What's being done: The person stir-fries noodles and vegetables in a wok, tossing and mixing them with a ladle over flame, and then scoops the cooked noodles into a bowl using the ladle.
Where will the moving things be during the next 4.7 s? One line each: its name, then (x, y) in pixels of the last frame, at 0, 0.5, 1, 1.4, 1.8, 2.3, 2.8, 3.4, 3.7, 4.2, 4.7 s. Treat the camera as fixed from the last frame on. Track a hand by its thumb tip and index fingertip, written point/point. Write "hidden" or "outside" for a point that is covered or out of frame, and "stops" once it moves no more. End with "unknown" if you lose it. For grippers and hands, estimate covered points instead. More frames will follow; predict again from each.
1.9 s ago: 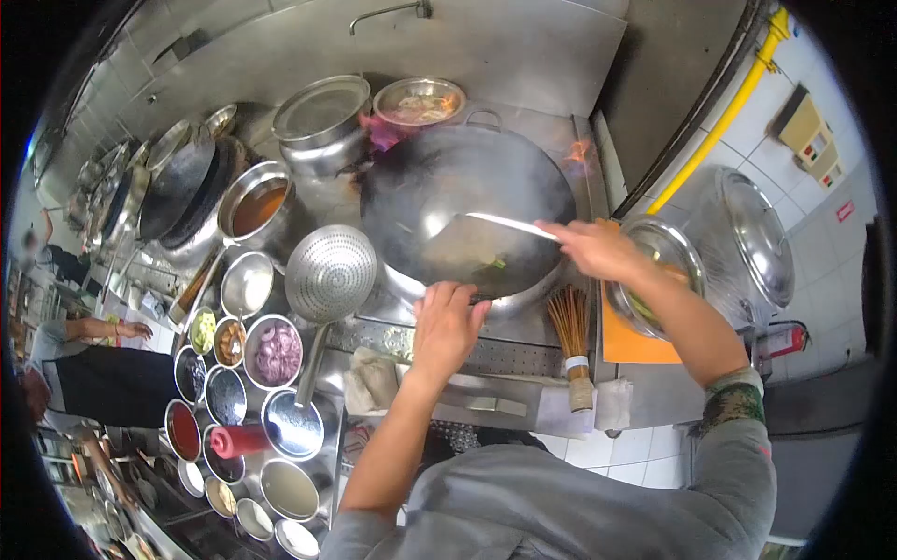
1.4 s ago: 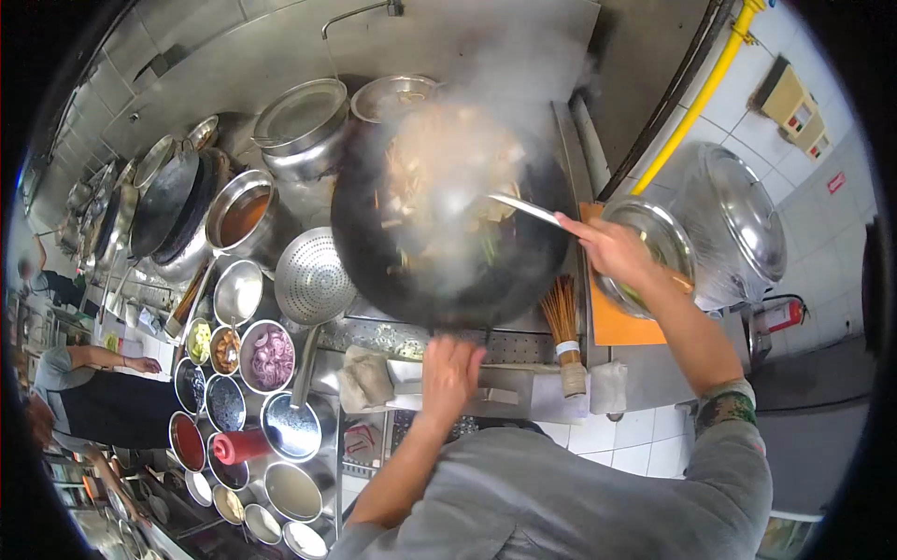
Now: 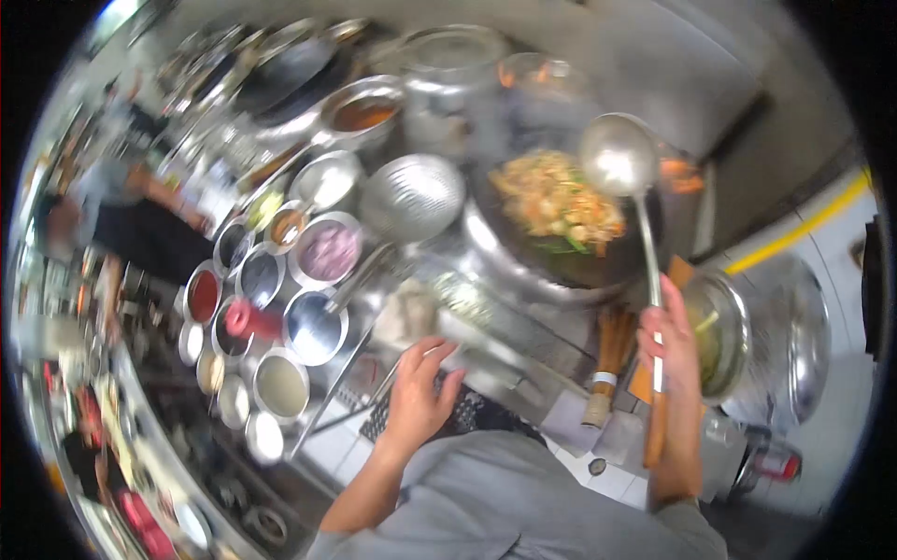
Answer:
large black wok: (563, 210) (563, 210) (563, 210) (563, 210) (563, 210) (563, 210) (563, 210) (556, 226) (565, 197) stops
steel ladle with wooden handle: (650, 266) (350, 376) (342, 383) (335, 374) (373, 317) (633, 232) (632, 262) (655, 250) (645, 252) (649, 236) (633, 228)
left hand: (460, 372)/(452, 347) (384, 437)/(377, 424) (364, 449)/(360, 435) (358, 436)/(354, 420) (339, 323)/(315, 297) (353, 324)/(341, 303) (561, 310)/(561, 278) (538, 364)/(533, 358) (551, 311)/(546, 305) (538, 325)/(536, 320) (562, 288)/(558, 281)
right hand: (655, 309)/(661, 276) (373, 417)/(368, 376) (357, 421)/(356, 381) (359, 415)/(355, 382) (418, 383)/(396, 337) (631, 280)/(639, 239) (636, 291)/(638, 259) (682, 301)/(673, 262) (665, 287)/(653, 252) (671, 283)/(662, 245) (650, 265)/(646, 228)

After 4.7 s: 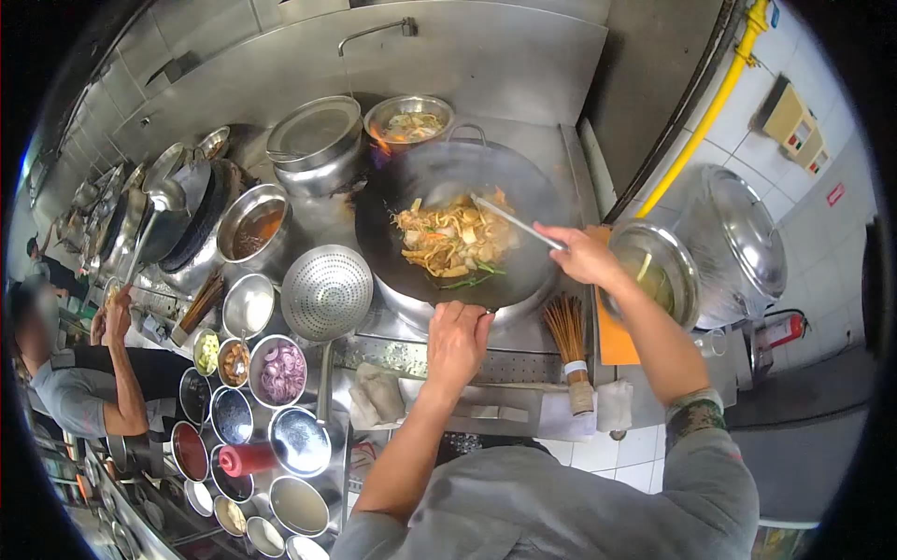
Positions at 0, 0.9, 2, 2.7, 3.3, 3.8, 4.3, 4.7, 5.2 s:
large black wok: (460, 224) (463, 234) (460, 224) (460, 224) (460, 224) (460, 224) (461, 226) (464, 252) (461, 251)
steel ladle with wooden handle: (533, 232) (574, 268) (364, 247) (287, 251) (460, 227) (528, 230) (562, 253) (567, 248) (571, 245)
left hand: (491, 320)/(485, 315) (498, 341)/(491, 334) (388, 444)/(364, 419) (337, 470)/(324, 457) (383, 445)/(372, 430) (449, 381)/(441, 358) (491, 328)/(482, 317) (493, 390)/(485, 386) (487, 388)/(479, 389)
right hand: (562, 257)/(545, 227) (612, 292)/(588, 265) (357, 257)/(357, 231) (279, 255)/(284, 244) (461, 241)/(459, 218) (521, 241)/(522, 221) (607, 294)/(586, 259) (605, 276)/(578, 248) (612, 271)/(588, 245)

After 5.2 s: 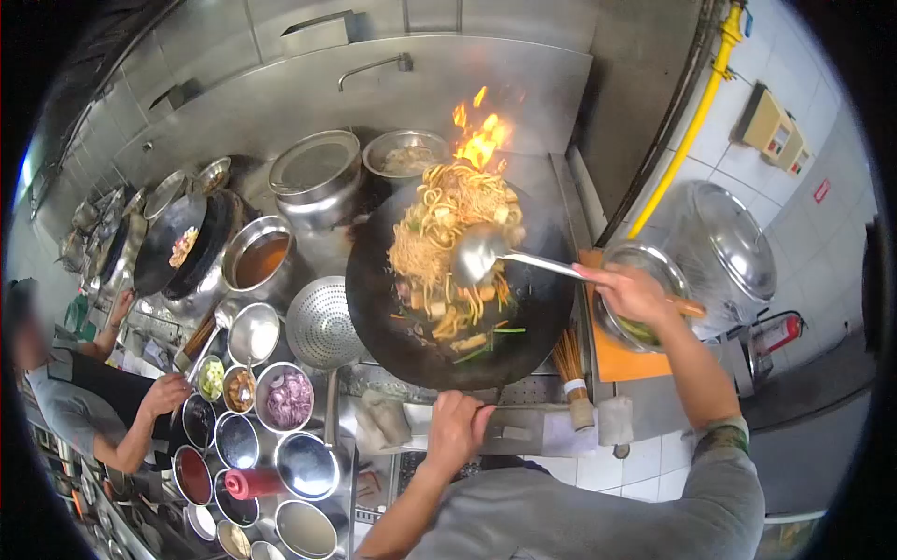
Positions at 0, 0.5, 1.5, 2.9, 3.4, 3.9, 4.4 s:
large black wok: (460, 280) (455, 256) (454, 285) (457, 256) (458, 286) (461, 279) (464, 256)
steel ladle with wooden handle: (563, 269) (510, 249) (553, 282) (595, 273) (553, 279) (562, 275) (551, 282)
left hand: (490, 406)/(483, 407) (483, 342)/(473, 340) (493, 410)/(484, 409) (478, 336)/(468, 334) (486, 411)/(477, 408) (491, 403)/(481, 400) (491, 371)/(483, 366)
right hand: (604, 290)/(579, 268) (544, 255)/(507, 250) (601, 311)/(575, 290) (631, 296)/(609, 274) (591, 307)/(570, 283) (600, 292)/(576, 270) (585, 301)/(563, 277)

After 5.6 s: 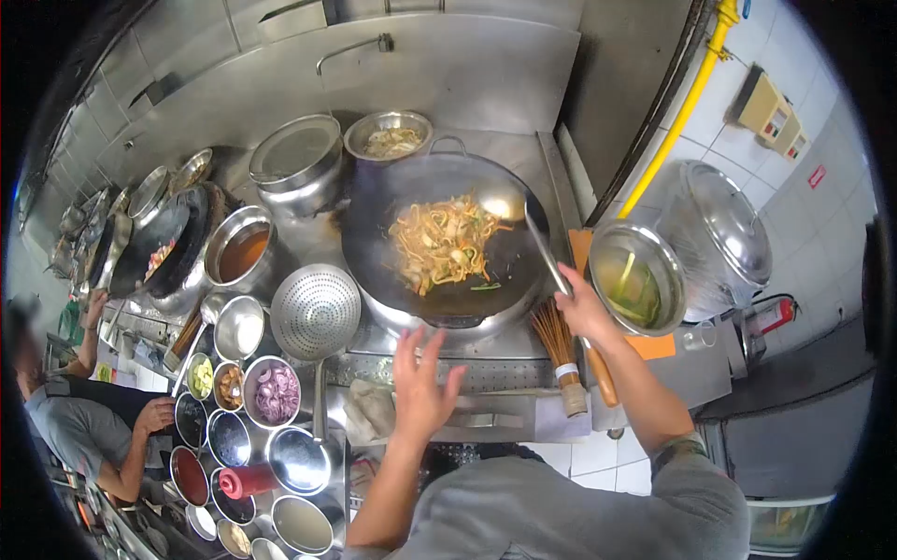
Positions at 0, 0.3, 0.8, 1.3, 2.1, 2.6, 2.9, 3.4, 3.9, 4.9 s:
large black wok: (444, 238) (444, 238) (444, 238) (447, 248) (447, 264) (446, 269) (446, 246) (442, 240) (447, 243) (452, 248)
steel ladle with wooden handle: (554, 273) (499, 269) (498, 251) (548, 263) (549, 259) (554, 262) (557, 266) (555, 289) (527, 276) (550, 276)
left hand: (456, 366)/(440, 333) (401, 417)/(380, 393) (421, 380)/(401, 346) (482, 348)/(474, 339) (478, 396)/(472, 393) (481, 401)/(476, 398) (477, 352)/(471, 349) (475, 332)/(470, 319) (408, 424)/(392, 401) (492, 348)/(484, 347)
right hand: (560, 295)/(560, 265) (496, 282)/(500, 258) (493, 257)/(486, 244) (591, 288)/(569, 259) (590, 288)/(566, 262) (594, 288)/(569, 262) (587, 285)/(562, 260) (564, 326)/(566, 291) (534, 303)/(531, 273) (588, 296)/(563, 269)

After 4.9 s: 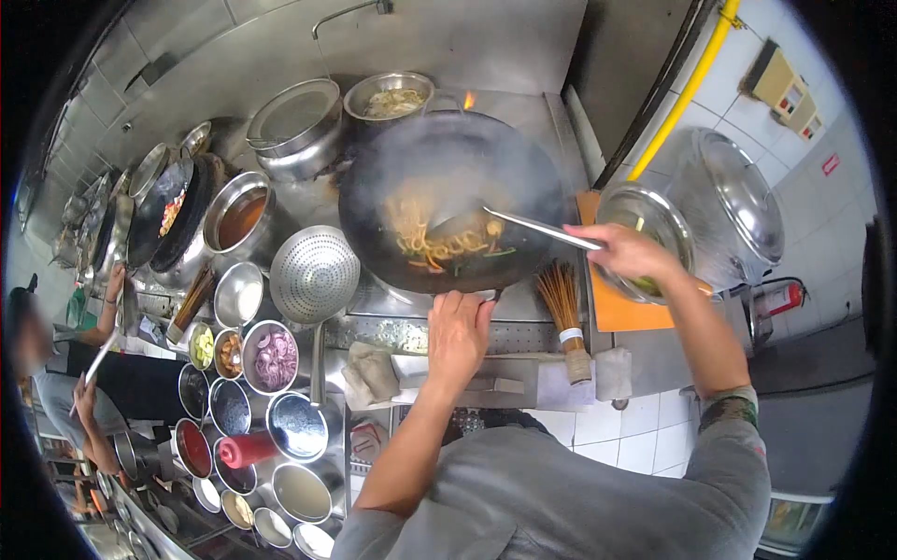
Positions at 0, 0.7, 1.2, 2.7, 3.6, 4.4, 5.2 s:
steel ladle with wooden handle: (554, 234) (562, 217) (545, 267) (541, 247) (263, 222) (518, 225) (564, 239)
left hand: (491, 308)/(483, 307) (479, 353)/(472, 350) (467, 290)/(460, 291) (448, 319)/(427, 282) (329, 441)/(309, 426) (446, 321)/(433, 290) (480, 324)/(477, 318)
right hand: (594, 257)/(567, 227) (604, 254)/(585, 224) (577, 317)/(571, 282) (550, 298)/(555, 257) (287, 241)/(267, 211) (522, 252)/(516, 220) (607, 261)/(579, 234)

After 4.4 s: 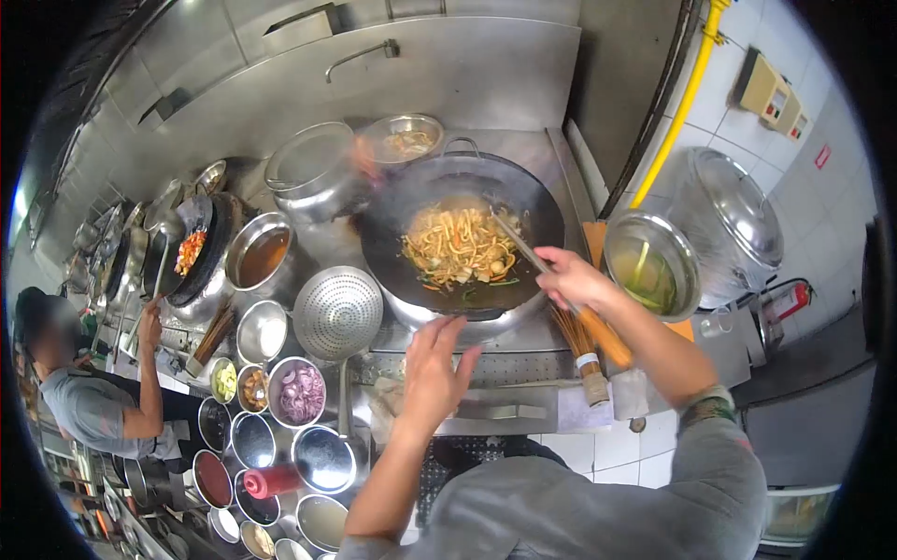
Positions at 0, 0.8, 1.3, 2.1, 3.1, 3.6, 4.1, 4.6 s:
large black wok: (461, 234) (465, 257) (465, 250) (462, 256) (465, 247) (463, 242) (459, 240) (459, 235)
steel ladle with wooden handle: (533, 259) (576, 269) (573, 258) (578, 250) (563, 259) (566, 260) (578, 244) (550, 204)
left hand: (474, 350)/(461, 323) (505, 351)/(503, 347) (505, 339)/(501, 333) (495, 380)/(489, 379) (505, 332)/(499, 329) (501, 339)/(495, 333) (492, 327)/(486, 321) (491, 318)/(484, 313)
right hand: (538, 284)/(531, 254) (617, 287)/(589, 263) (618, 276)/(592, 254) (624, 275)/(600, 248) (600, 278)/(575, 254) (604, 273)/(578, 253) (626, 267)/(603, 242) (592, 213)/(559, 205)

